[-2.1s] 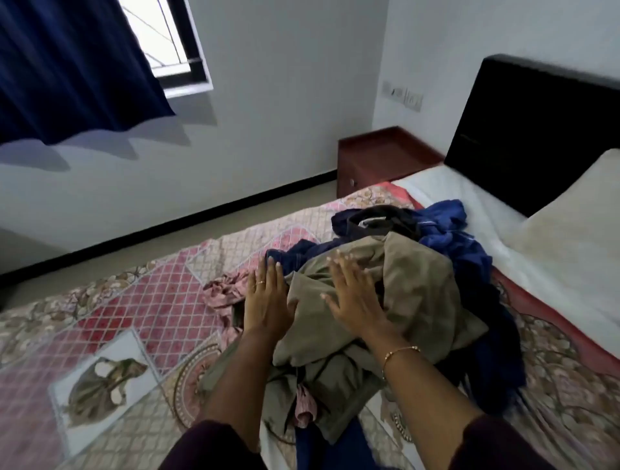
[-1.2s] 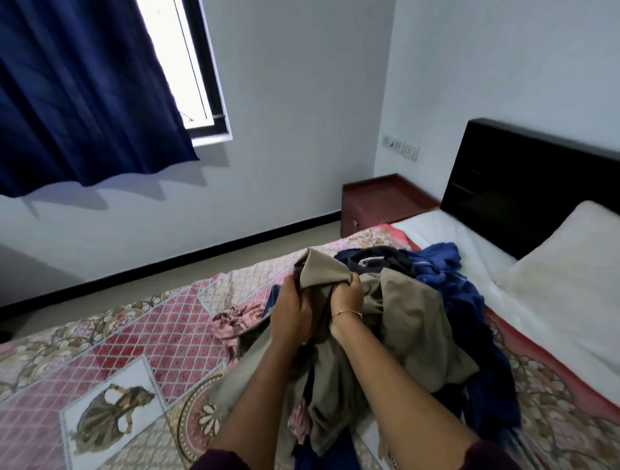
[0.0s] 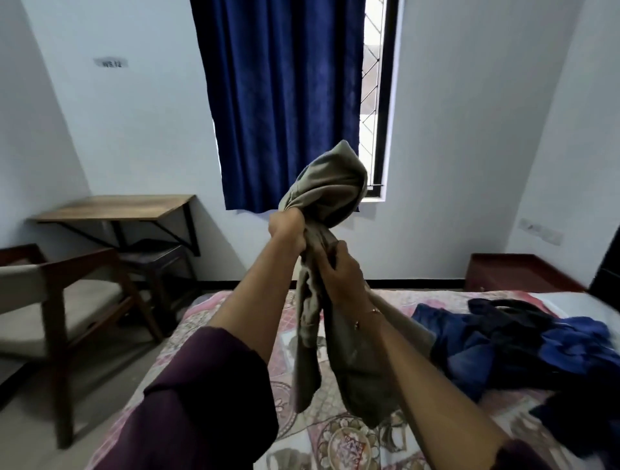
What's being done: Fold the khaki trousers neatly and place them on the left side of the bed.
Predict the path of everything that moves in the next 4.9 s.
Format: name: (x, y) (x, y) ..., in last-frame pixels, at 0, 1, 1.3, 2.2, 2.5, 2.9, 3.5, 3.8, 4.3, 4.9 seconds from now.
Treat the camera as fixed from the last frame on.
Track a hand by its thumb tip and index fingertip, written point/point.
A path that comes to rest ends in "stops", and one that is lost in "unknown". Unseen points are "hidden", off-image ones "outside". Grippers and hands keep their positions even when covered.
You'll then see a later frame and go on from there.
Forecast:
khaki trousers: (339, 296) (236, 368) (232, 350) (260, 315) (250, 329) (212, 310) (213, 300) (217, 303) (254, 316) (277, 346)
left hand: (292, 210)/(290, 213) (268, 272)/(276, 262) (263, 239)/(266, 235) (225, 205)/(210, 195) (198, 216)/(203, 210) (214, 180)/(218, 172) (262, 181)/(262, 182) (265, 185)/(271, 183) (269, 232)/(278, 227) (264, 296)/(275, 281)
right hand: (303, 254)/(321, 249) (289, 247)/(275, 245) (266, 219)/(278, 226) (372, 256)/(367, 253) (393, 270)/(387, 259) (307, 179)/(294, 176) (274, 194)/(264, 165) (271, 201)/(265, 183) (318, 213)/(312, 199) (336, 265)/(336, 253)

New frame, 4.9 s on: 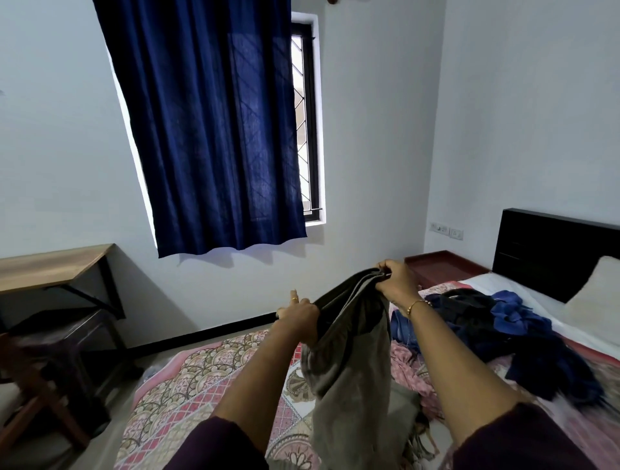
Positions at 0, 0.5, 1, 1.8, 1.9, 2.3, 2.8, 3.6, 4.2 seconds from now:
khaki trousers: (354, 383) (366, 392) (369, 395) (357, 391) (360, 399) (352, 393) (335, 395) (341, 375) (287, 358)
left hand: (310, 335)/(311, 317) (329, 352)/(336, 343) (338, 359)/(335, 338) (311, 305)/(312, 316) (324, 329)/(308, 335) (316, 335)/(310, 323) (293, 304)/(285, 318) (348, 260)/(330, 234) (298, 219)/(273, 212)
right hand: (378, 285)/(373, 274) (392, 294)/(390, 282) (390, 297)/(384, 285) (400, 303)/(400, 298) (397, 308)/(397, 303) (374, 296)/(378, 294) (370, 307)/(366, 300) (334, 247)/(336, 238) (309, 316)/(304, 319)

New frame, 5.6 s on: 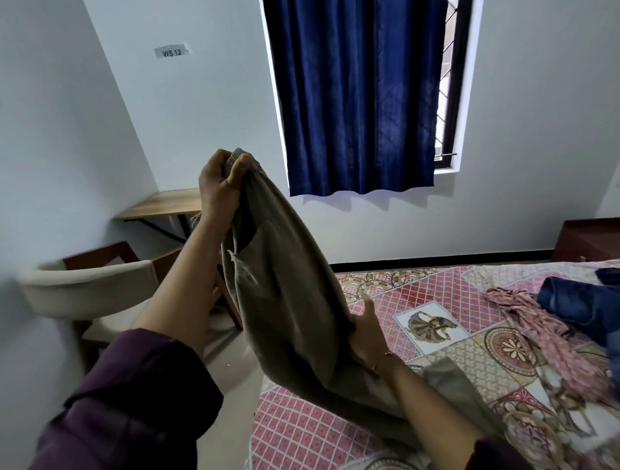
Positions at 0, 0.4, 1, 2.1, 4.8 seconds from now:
khaki trousers: (300, 325) (303, 329) (442, 233) (603, 275) (510, 350)
left hand: (250, 150)/(240, 170) (264, 149)/(262, 169) (324, 170)/(316, 168) (461, 223)/(462, 221) (406, 308)/(404, 311)
right hand: (349, 323)/(350, 306) (344, 347)/(334, 342) (545, 196)/(533, 192) outside (497, 360)/(494, 370)

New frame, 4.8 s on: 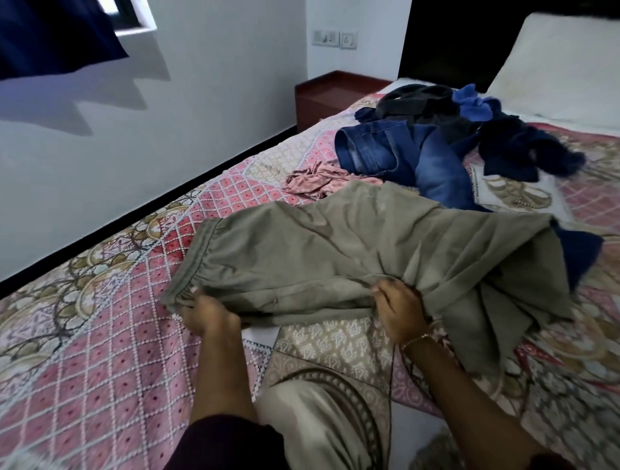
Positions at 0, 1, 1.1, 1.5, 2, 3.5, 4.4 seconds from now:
khaki trousers: (378, 252) (346, 255) (349, 262) (348, 267) (342, 274) (349, 274) (370, 280)
left hand: (193, 285)/(194, 290) (153, 254)/(158, 252) (157, 269)/(162, 269) (159, 288)/(152, 289) (197, 287)/(150, 303) (483, 375)/(485, 349) (507, 373)/(511, 365)
right hand: (377, 281)/(373, 294) (378, 238)/(370, 227) (377, 299)/(366, 293) (376, 341)/(374, 337) (370, 351)/(375, 337) outside outside

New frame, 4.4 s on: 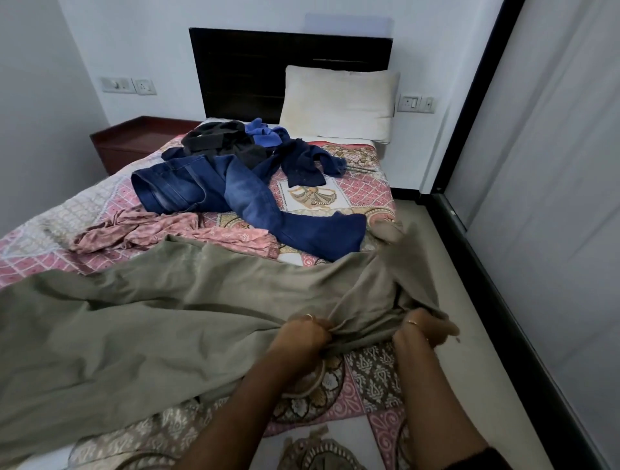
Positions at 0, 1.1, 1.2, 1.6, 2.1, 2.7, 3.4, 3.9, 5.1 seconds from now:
khaki trousers: (194, 315) (199, 314) (203, 315) (198, 320) (195, 316) (198, 313) (201, 321) (188, 330) (258, 347)
left hand: (326, 341)/(330, 332) (329, 337)/(336, 317) (319, 348)/(327, 330) (304, 315)/(302, 301) (323, 367)/(303, 357) (337, 361)/(333, 344) (338, 372)/(349, 339) (317, 381)/(307, 368) (193, 239)/(187, 241)
right hand: (436, 317)/(447, 318) (442, 288)/(441, 283) (455, 314)/(453, 310) (437, 336)/(429, 323) (416, 343)/(417, 343) (456, 366)/(452, 384) (481, 352)/(471, 351) (364, 326)/(369, 329) (355, 258)/(362, 266)

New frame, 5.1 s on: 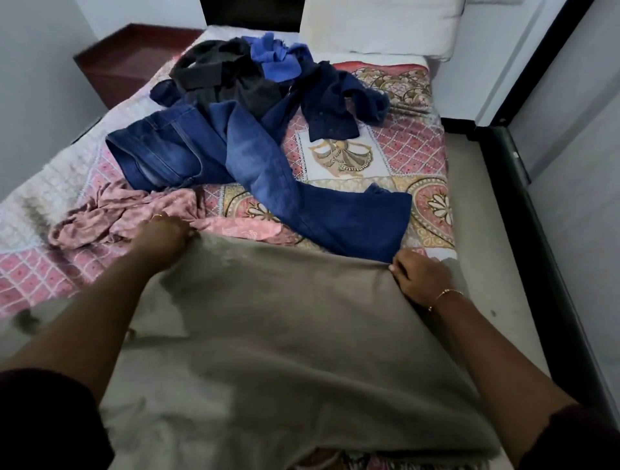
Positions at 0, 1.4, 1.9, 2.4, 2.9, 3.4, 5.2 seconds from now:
khaki trousers: (271, 344) (225, 349) (193, 367) (158, 364) (137, 341) (112, 361) hidden
left hand: (187, 229)/(180, 229) (150, 239)/(146, 223) outside outside outside outside unknown
right hand: (391, 256)/(399, 263) (246, 252)/(253, 234) (100, 304)/(108, 279) outside outside (67, 300)/(82, 274) (186, 381)/(194, 339)

